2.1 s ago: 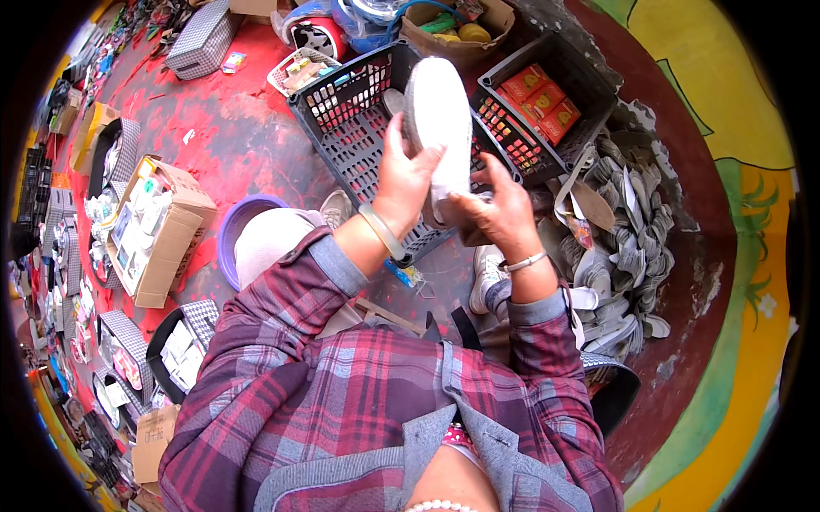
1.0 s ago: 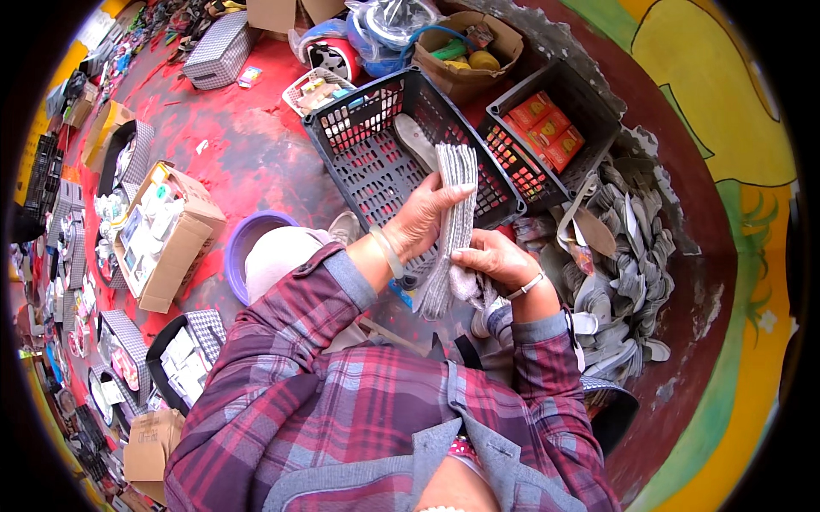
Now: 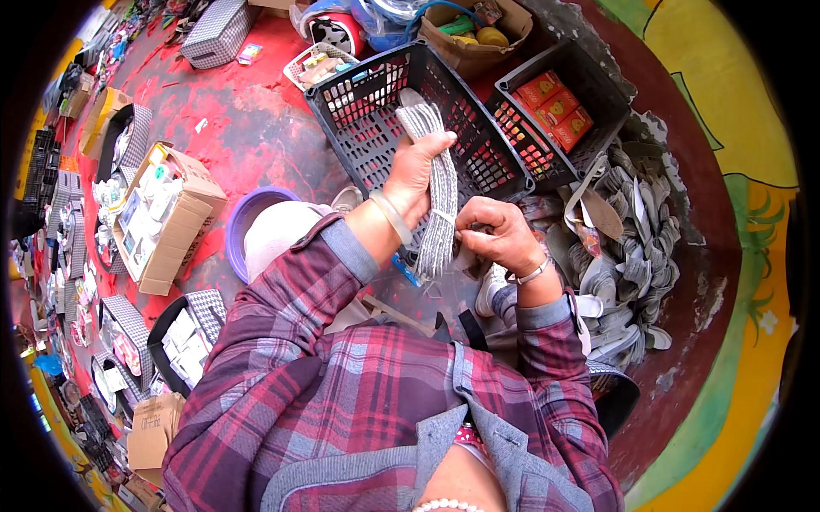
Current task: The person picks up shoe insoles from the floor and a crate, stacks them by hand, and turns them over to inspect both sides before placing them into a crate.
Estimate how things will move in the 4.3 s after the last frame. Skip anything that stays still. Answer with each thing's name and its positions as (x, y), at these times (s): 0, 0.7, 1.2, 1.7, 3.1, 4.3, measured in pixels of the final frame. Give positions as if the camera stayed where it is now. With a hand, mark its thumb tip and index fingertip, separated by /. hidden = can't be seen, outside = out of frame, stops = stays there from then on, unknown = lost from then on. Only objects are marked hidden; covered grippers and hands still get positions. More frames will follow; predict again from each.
stack of white and grey insoles: (438, 187) (436, 172) (412, 143) (452, 130) (447, 141) (425, 138)
grey cloth rag: (471, 253) (458, 248) (484, 249) (488, 250) hidden (503, 257)
thin white band: (442, 215) hidden hidden (458, 181) (451, 202) (500, 194)
left hand: (450, 135)/(446, 135) (452, 140)/(420, 117) (379, 86)/(411, 88) (440, 111)/(460, 104) (452, 134)/(452, 115) (416, 142)/(437, 126)
right hand: (462, 238)/(461, 233) (453, 219)/(455, 212) (478, 217)/(472, 213) (469, 207)/(467, 184) (470, 206)/(472, 197) (492, 207)/(500, 169)

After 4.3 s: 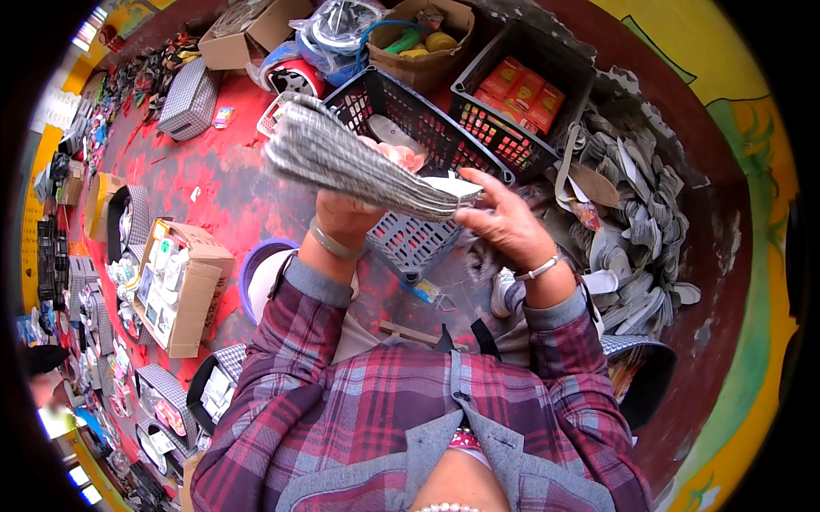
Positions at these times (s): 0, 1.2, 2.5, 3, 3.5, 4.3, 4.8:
stack of white and grey insoles: (372, 169) (345, 206) (456, 212) (405, 161) (448, 203) (398, 157) (406, 158)
grey cloth rag: (482, 260) (476, 241) (535, 147) (425, 202) (561, 134) (414, 208) (477, 220)
left hand: (356, 178)/(373, 157) (323, 199)/(335, 184) (445, 182)/(470, 186) (382, 145)/(415, 142) (427, 172)/(461, 174) (372, 141)/(407, 135) (375, 141)/(404, 133)
right hand: (456, 214)/(461, 174) (478, 217)/(466, 210) (543, 136)/(557, 107) (442, 243)/(412, 234) (587, 136)/(589, 106) (427, 243)/(408, 237) (479, 182)/(466, 191)

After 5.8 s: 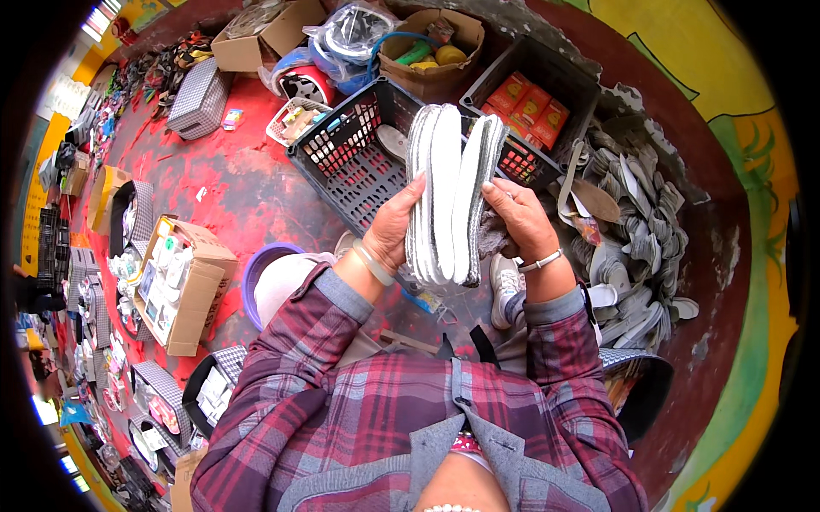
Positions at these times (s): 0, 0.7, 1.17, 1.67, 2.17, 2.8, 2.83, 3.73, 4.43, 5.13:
stack of white and grey insoles: (448, 195) (448, 195) (455, 199) (449, 195) (454, 203) (453, 208) (454, 208) (472, 266) (469, 232) (451, 187)
grey cloth rag: (492, 234) (490, 236) (482, 243) (486, 237) (488, 247) (495, 251) (497, 251) (486, 176) (546, 185) (503, 242)
left hand: (420, 174)/(453, 175) (414, 167)/(446, 164) (432, 181)/(458, 174) (410, 174)/(440, 161) (430, 199)/(456, 194) (424, 197)/(460, 195) (426, 198)/(461, 196) (470, 258)/(484, 252) (457, 239)/(472, 229) (420, 197)/(438, 175)
right hand: (486, 184)/(470, 189) (483, 190)/(468, 194) (462, 203)/(462, 192) (476, 198)/(466, 190) (470, 201)/(475, 201) (479, 203)/(492, 223) (481, 203)/(493, 223) (497, 189)/(487, 179) (560, 179)/(550, 161) (488, 199)/(480, 195)

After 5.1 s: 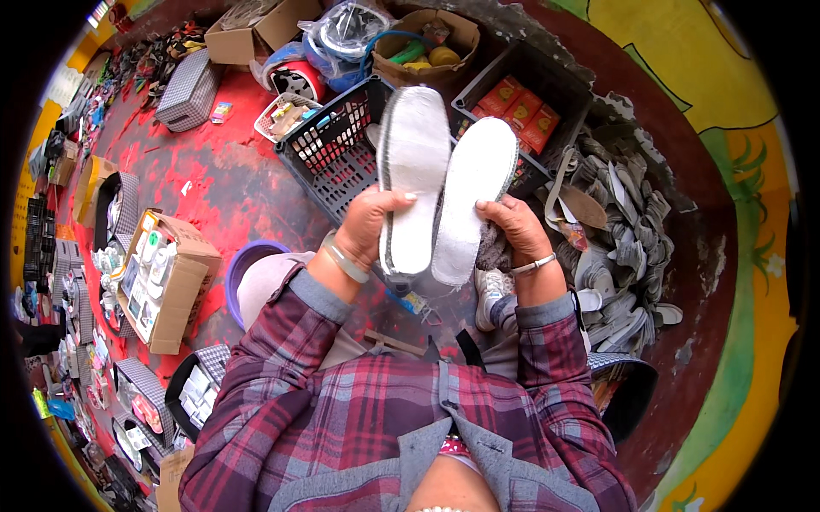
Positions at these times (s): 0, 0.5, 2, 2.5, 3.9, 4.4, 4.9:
stack of white and grey insoles: (442, 189) (460, 193) (439, 225) (449, 293) (450, 278) (450, 281) (440, 292)
grey cloth rag: (492, 246) (477, 246) (523, 224) (517, 267) (512, 273) (513, 266) (500, 279)
left hand: (411, 198)/(430, 177) (446, 206)/(439, 176) (438, 235)/(468, 218) (440, 298)/(473, 284) (434, 243)/(458, 240) (453, 270)/(465, 251) (447, 268)/(461, 256)
right hand: (479, 203)/(470, 199) (463, 205)/(465, 212) (536, 195)/(522, 170) (494, 218)/(473, 218) (501, 246)/(503, 227) (494, 230)/(496, 215) (474, 232)/(474, 218)

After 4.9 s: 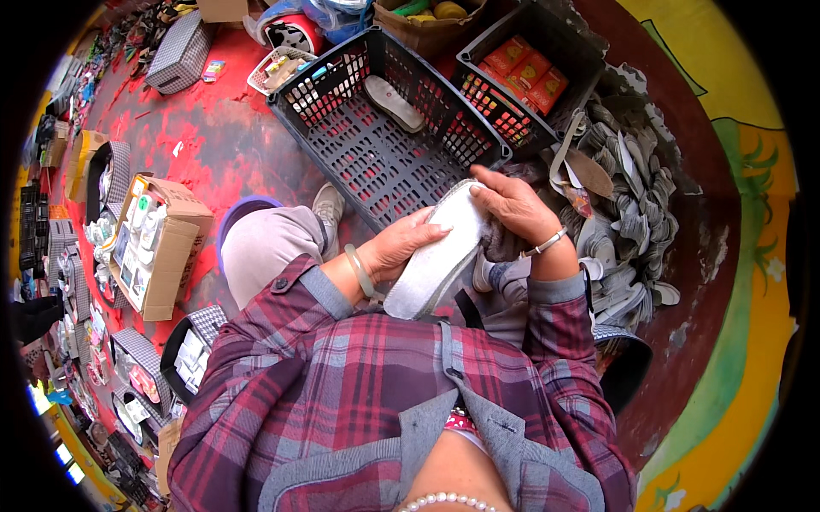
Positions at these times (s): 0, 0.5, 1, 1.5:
stack of white and grey insoles: (438, 250) (405, 191) (402, 178) (355, 131)
grey cloth rag: (502, 238) (455, 266) (459, 251) (420, 256)
left hand: (447, 223)/(461, 212) (402, 166)/(420, 162) (399, 161)/(404, 147) (335, 113)/(327, 91)
right hand: (477, 186)/(477, 172) (411, 218)/(437, 193) (418, 217)/(419, 210) (431, 192)/(408, 173)

